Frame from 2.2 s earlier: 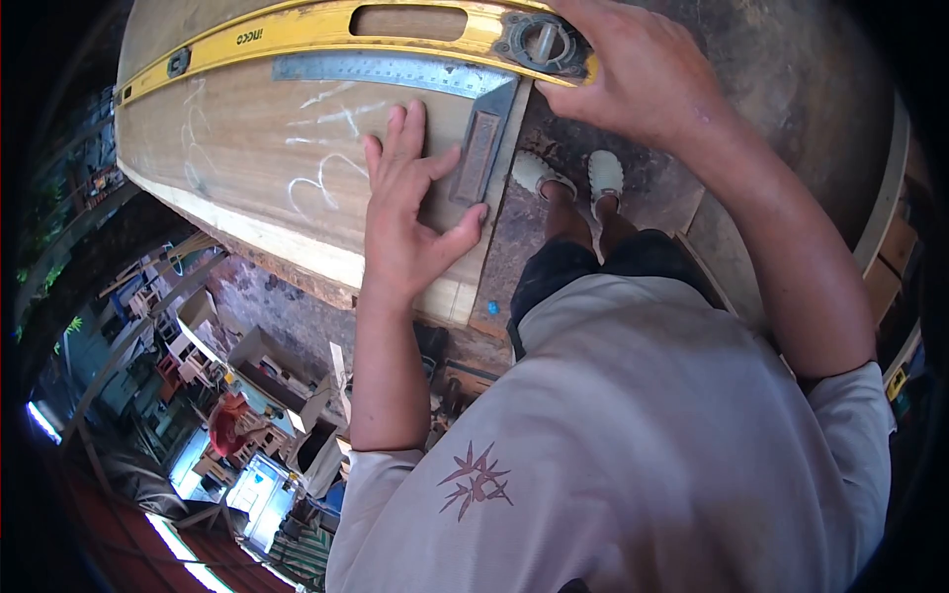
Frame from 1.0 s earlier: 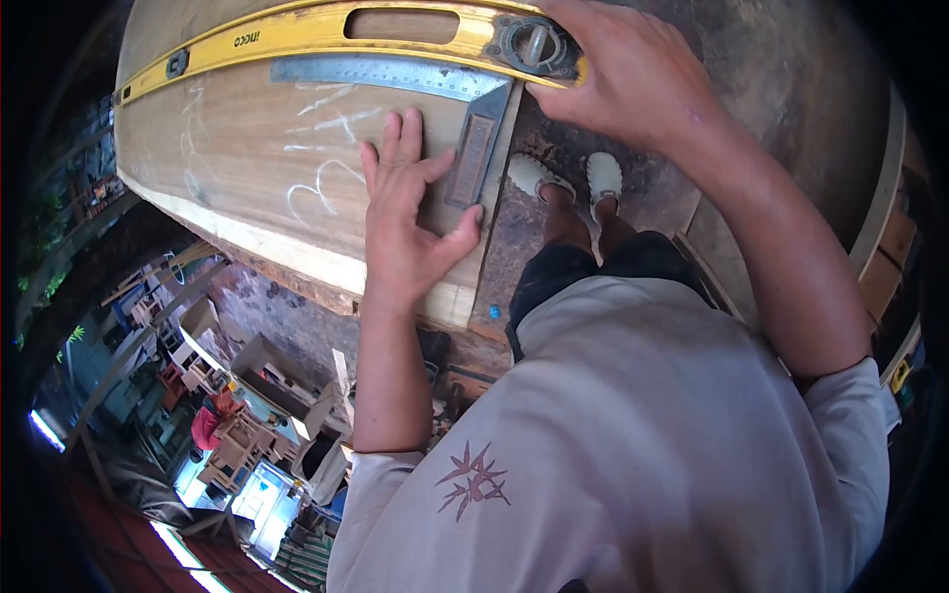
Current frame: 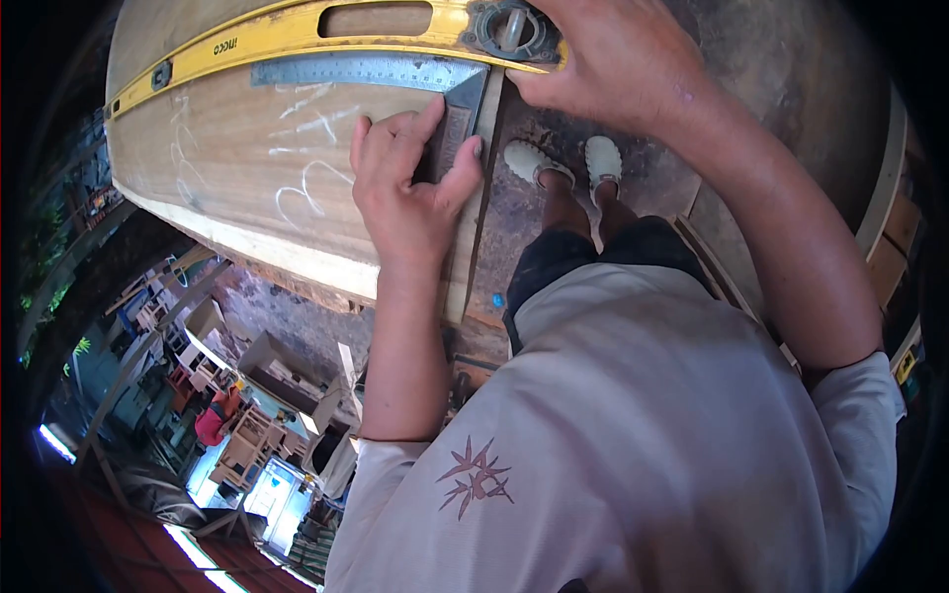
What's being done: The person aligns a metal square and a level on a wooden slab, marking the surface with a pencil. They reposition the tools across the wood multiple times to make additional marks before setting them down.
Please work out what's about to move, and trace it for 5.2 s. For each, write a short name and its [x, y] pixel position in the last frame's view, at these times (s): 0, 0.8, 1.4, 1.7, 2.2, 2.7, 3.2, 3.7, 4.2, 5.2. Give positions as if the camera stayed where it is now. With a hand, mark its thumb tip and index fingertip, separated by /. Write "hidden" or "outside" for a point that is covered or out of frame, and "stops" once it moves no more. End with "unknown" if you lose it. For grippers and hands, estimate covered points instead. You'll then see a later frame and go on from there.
left hand: [474, 147]/[442, 104] [454, 139]/[443, 102] [474, 153]/[445, 107] stops

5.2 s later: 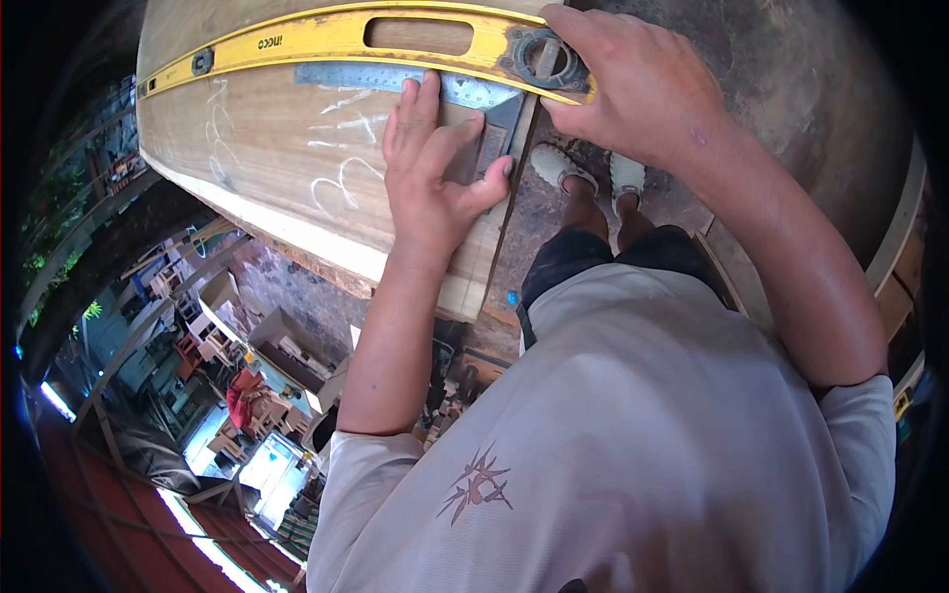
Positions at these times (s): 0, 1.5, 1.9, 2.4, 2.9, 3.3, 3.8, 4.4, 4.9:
yellow spirit level: [300, 36] [300, 36] [299, 36] [284, 42] [272, 46] stops
metal try square: [452, 89] [453, 88] [453, 86] [432, 91] stops
left hand: [506, 165]/[481, 121] [501, 160]/[475, 121] [502, 163]/[478, 120] [506, 170]/[478, 123] [509, 177]/[480, 122] [507, 179]/[468, 119] [504, 175]/[469, 119] [470, 132]/[455, 107] [466, 114]/[449, 113]
right hand: [560, 99]/[568, 32] [567, 98]/[574, 33] [552, 104]/[563, 12] [522, 79]/outside outside outside outside outside outside

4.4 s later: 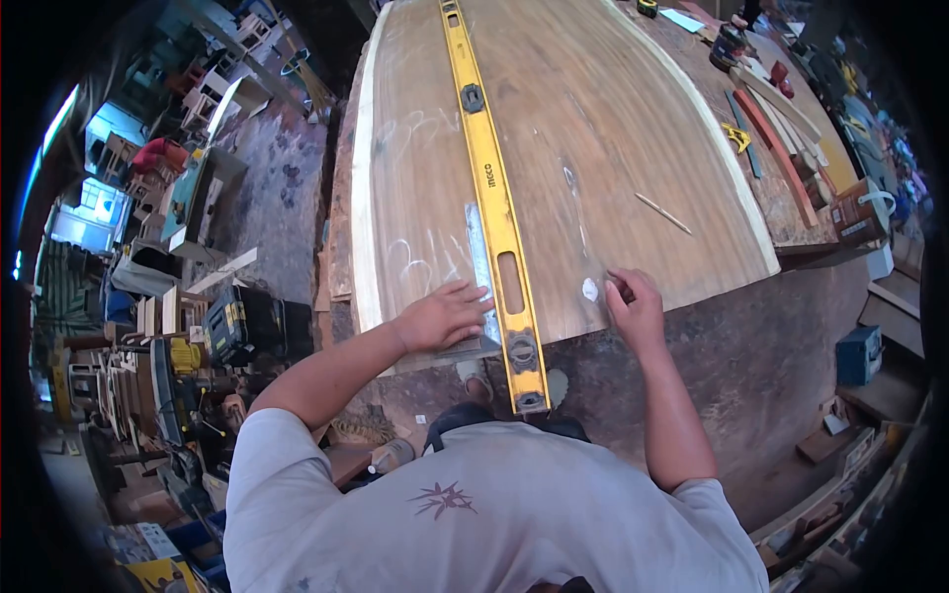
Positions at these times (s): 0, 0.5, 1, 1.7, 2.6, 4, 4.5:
left hand: [476, 334]/[484, 318] [483, 326]/[480, 317] [483, 326]/[479, 317] [484, 324]/[479, 316] [485, 321]/[489, 275] [484, 322]/[485, 240] [483, 318]/[484, 240]
right hand: [608, 287]/[612, 274] [606, 288]/[610, 276] [605, 286]/[608, 275] [604, 287]/[606, 276] [603, 288]/[605, 279] [604, 288]/[606, 280] [583, 292]/[588, 280]

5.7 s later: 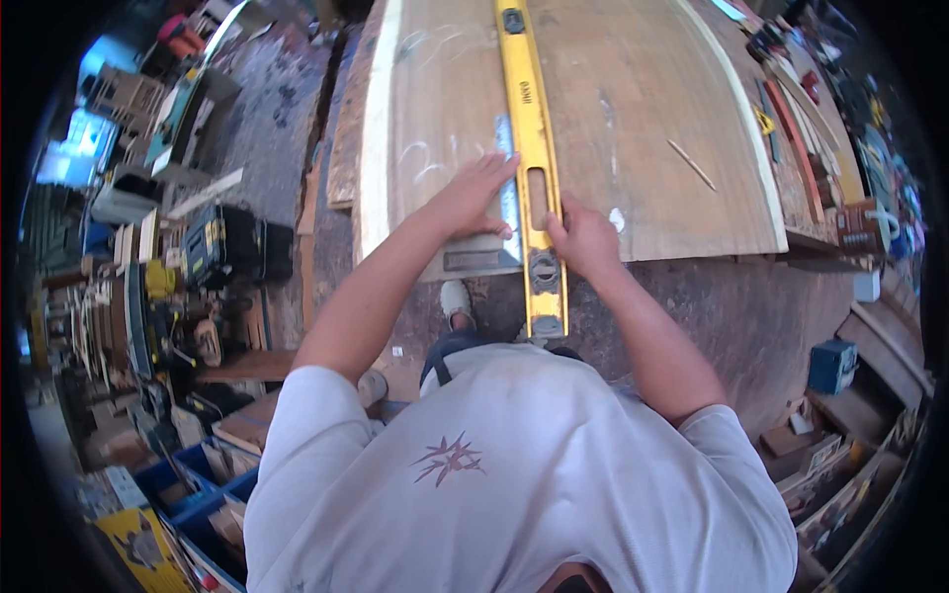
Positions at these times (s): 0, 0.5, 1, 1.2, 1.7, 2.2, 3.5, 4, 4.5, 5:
left hand: [505, 235]/[517, 156] [504, 235]/[518, 156] [506, 229]/[516, 155] [502, 155]/[496, 111] [512, 33]/[506, 15] stops
right hand: [550, 218]/[558, 199] [555, 218]/[561, 196] [553, 222]/[564, 204] [555, 238]/[568, 227] [560, 263]/[560, 286] [556, 265]/[556, 288] stops

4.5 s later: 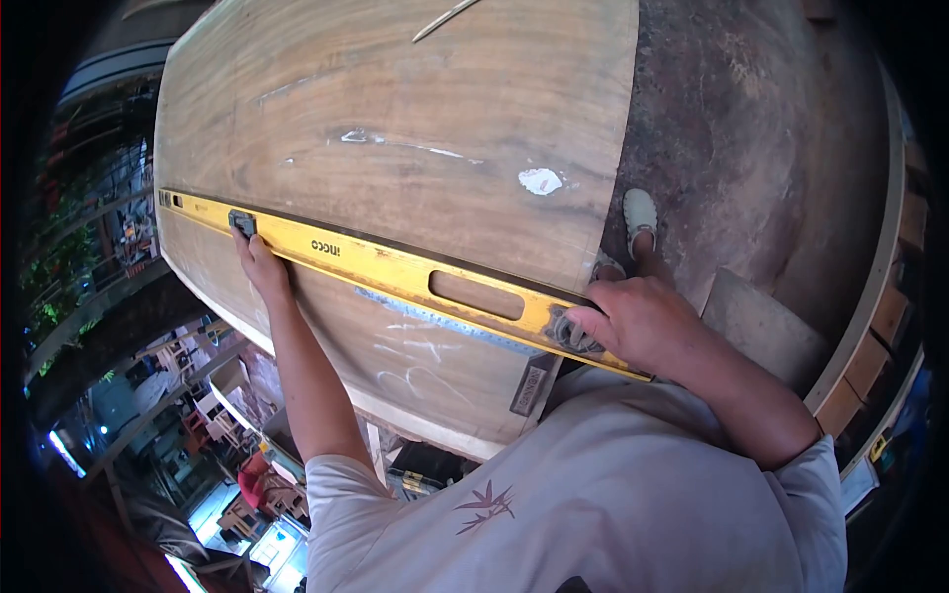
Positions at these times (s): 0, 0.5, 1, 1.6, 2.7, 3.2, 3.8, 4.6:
yellow spirit level: [331, 249] [331, 249] [341, 244] [360, 206] [324, 251] stops
wooden pencil: [446, 16] [446, 16] [446, 16] [446, 16] [446, 16] [446, 16] [462, 14] [470, 18]
left hand: [251, 235]/[236, 226] [252, 235]/[235, 225] [256, 234]/[238, 223] [251, 237]/[227, 241] [765, 573]/[733, 540] [467, 398]/[438, 398] [456, 411]/[442, 404] [453, 414]/[449, 403]
right hand: [572, 316]/[601, 316] [570, 315]/[600, 312] [569, 315]/[606, 316] [719, 257]/[735, 247] [757, 127]/[762, 123] [687, 56]/[692, 56] [499, 3]/outside outside

